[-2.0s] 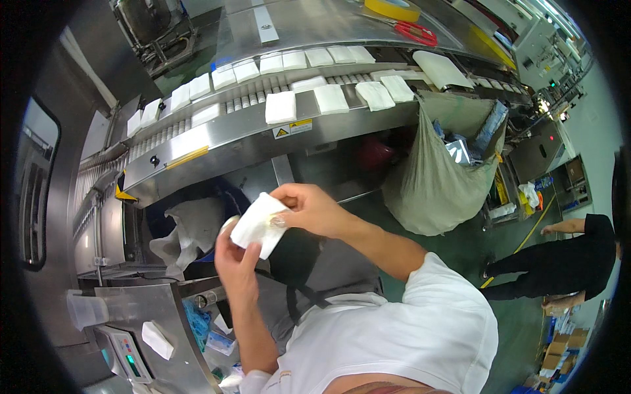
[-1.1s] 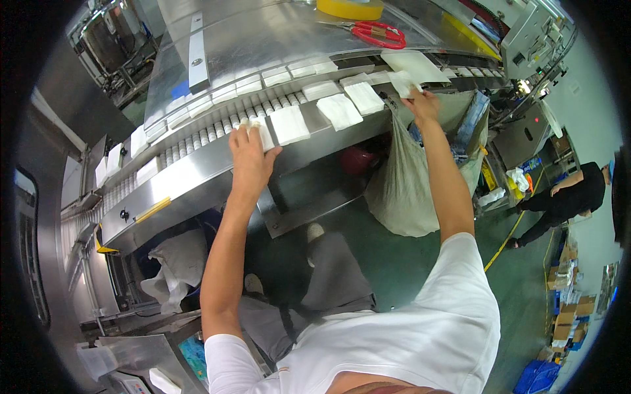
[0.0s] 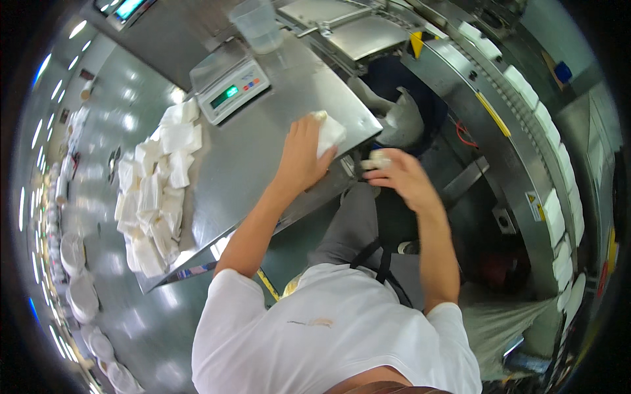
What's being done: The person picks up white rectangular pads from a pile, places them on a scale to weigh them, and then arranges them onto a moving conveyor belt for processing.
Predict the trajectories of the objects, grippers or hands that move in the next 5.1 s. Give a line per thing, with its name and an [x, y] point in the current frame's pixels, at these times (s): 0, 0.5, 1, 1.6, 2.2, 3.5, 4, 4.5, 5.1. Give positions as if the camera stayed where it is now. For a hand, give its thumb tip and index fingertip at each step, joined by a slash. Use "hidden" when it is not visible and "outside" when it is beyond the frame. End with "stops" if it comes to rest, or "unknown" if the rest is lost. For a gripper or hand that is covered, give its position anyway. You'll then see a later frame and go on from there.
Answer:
white folded pad: [328, 133] [378, 190] [480, 247] [506, 280] [547, 190] hidden hidden hidden hidden
left hand: [333, 148]/[322, 115] [360, 232]/[359, 148] [467, 244]/[473, 222] [499, 277]/[508, 258] [547, 181]/[540, 171] [400, 226]/[406, 211] [272, 198]/[264, 179] [165, 151]/[151, 135] [227, 90]/[217, 77]
right hand: [390, 162]/[378, 155] [394, 209]/[396, 189] [480, 261]/[490, 246] [502, 288]/[515, 280] [552, 197]/[548, 195] [532, 164]/[533, 158] [468, 159]/[465, 145] [438, 158]/[432, 149] [442, 178]/[439, 173]

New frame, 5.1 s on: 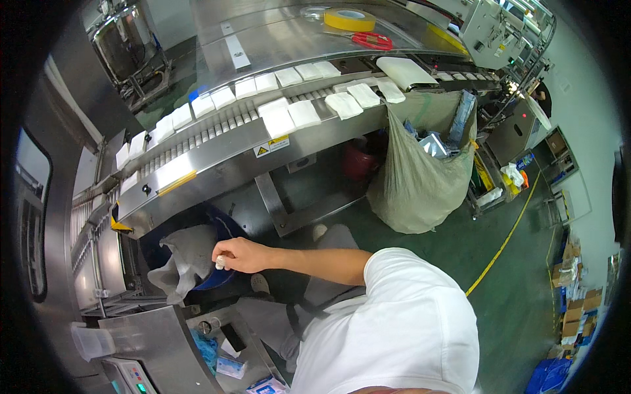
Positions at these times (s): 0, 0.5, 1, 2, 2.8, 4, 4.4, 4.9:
white folded pad: hidden hidden [147, 373] [285, 211] [274, 168] hidden hidden hidden
left hand: [144, 385]/[133, 387] outside [155, 393]/[146, 379] [288, 228]/[276, 211] [274, 181]/[253, 159] [259, 305]/[242, 307] [268, 305]/[249, 310] [266, 303]/[249, 310]
right hand: [220, 261]/[217, 260] [234, 260]/[231, 260] [231, 270]/[216, 259] [296, 200]/[290, 197] [285, 159]/[285, 154] [196, 139]/[204, 137] [191, 142]/[205, 139] [188, 136]/[197, 131]

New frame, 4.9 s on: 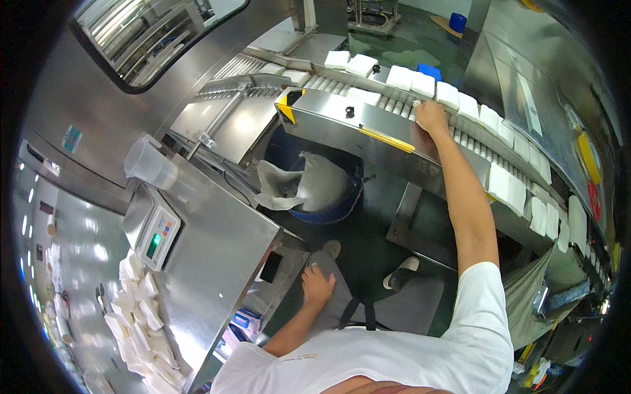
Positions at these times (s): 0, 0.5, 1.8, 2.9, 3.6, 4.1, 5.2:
white folded pad: [499, 182] [499, 182] [510, 150] hidden hidden hidden hidden
white folded pad: hidden hidden hidden hidden [150, 307] [139, 316] [441, 281]
left hand: [332, 276]/[314, 266] [326, 275]/[310, 263] [327, 271]/[311, 260] [341, 306]/[342, 289] [166, 315]/[151, 314] [142, 321]/[135, 312] [415, 272]/[410, 245]
right hand: [417, 103]/[425, 106] [423, 153]/[442, 127] [522, 144]/[517, 149] [415, 253]/[415, 239] [227, 283]/[218, 275] [232, 293]/[223, 283] [431, 273]/[438, 263]

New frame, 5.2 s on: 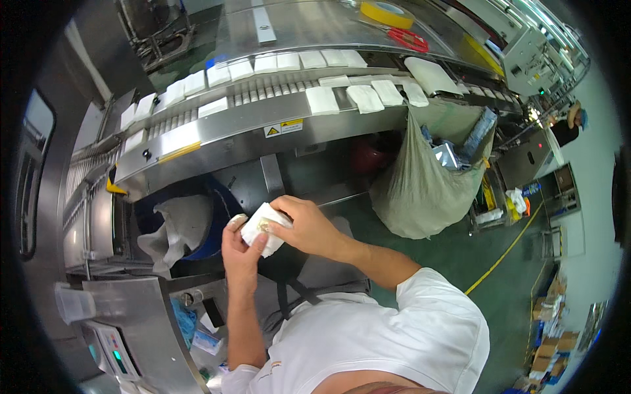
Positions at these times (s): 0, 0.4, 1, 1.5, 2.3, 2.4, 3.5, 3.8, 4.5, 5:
white folded pad: [264, 230] [282, 206] [297, 212] [312, 189] [216, 84] [216, 84] hidden hidden hidden hidden
white folded pad: hidden hidden hidden hidden hidden hidden [201, 97] [240, 92] [238, 94] [244, 90]
left hand: [264, 235]/[247, 218] [292, 226]/[269, 196] [301, 214]/[293, 197] [302, 218]/[284, 190] [201, 117]/[184, 113] [187, 168]/[174, 156] [248, 285]/[227, 288] stops
right hand: [270, 227]/[273, 214] [306, 194]/[307, 191] [328, 198]/[327, 201] [315, 190]/[311, 190] [274, 81]/[285, 88] [295, 70]/[306, 71] [203, 86]/[207, 86] [250, 81]/[251, 85] [240, 83]/[245, 84] [251, 82]/[251, 82]

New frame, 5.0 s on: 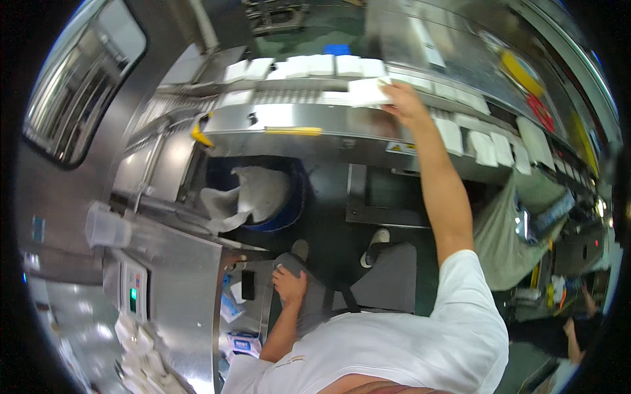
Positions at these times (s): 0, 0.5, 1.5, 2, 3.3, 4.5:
white folded pad: [370, 92] [340, 86] [425, 108] hidden hidden hidden
white folded pad: hidden hidden hidden hidden [145, 337] [381, 279]
left hand: [301, 274]/[278, 268] [297, 274]/[275, 267] [295, 275]/[273, 267] [294, 307]/[277, 294] [150, 345]/[141, 336] [371, 289]/[376, 261]
right hand: [378, 85]/[376, 85] [345, 75]/[344, 77] [382, 143]/[388, 132] [305, 212]/[302, 198] [202, 312]/[193, 306] [391, 275]/[388, 259]

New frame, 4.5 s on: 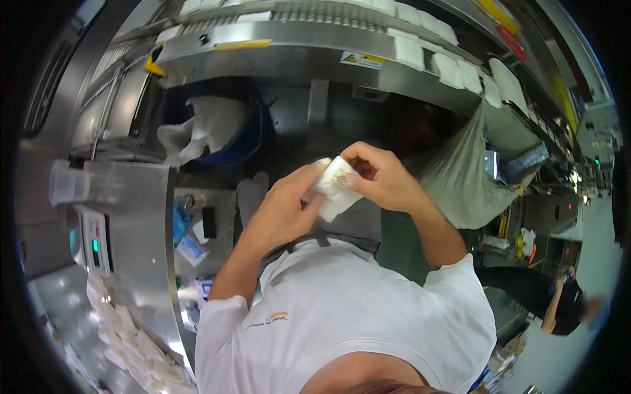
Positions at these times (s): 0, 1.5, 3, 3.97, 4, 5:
white folded pad: [335, 188] [339, 181] [365, 48] hidden hidden hidden
left hand: [324, 199]/[329, 169] [335, 189]/[321, 153] [364, 33]/[355, 23] [393, 31]/[388, 19] [388, 27]/[383, 16] [180, 378]/[174, 381]
right hand: [345, 182]/[342, 166] [352, 173]/[351, 164] [414, 65]/[398, 73] [426, 57]/[419, 70] [415, 48]/[412, 67] [173, 227]/[177, 225]

